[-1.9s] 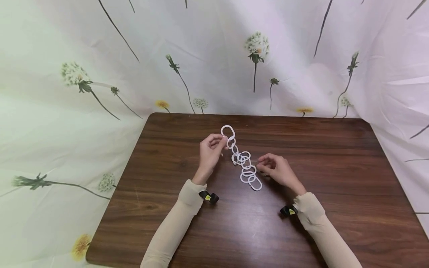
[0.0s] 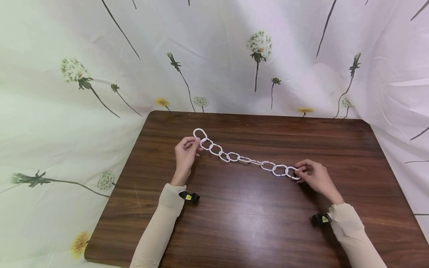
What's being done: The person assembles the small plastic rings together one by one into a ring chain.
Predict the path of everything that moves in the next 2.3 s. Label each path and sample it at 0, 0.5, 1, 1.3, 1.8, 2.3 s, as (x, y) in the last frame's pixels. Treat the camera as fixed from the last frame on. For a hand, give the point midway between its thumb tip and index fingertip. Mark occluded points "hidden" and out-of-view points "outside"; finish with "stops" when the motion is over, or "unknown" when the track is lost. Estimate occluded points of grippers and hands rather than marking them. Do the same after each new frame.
white plastic ring chain: (245, 159) (255, 160) (259, 159) (259, 159) (258, 155) (257, 155)
left hand: (191, 140) (190, 143) (191, 148) (192, 151) stops
right hand: (287, 170) (300, 166) (307, 162) (307, 160) (305, 156) (303, 156)

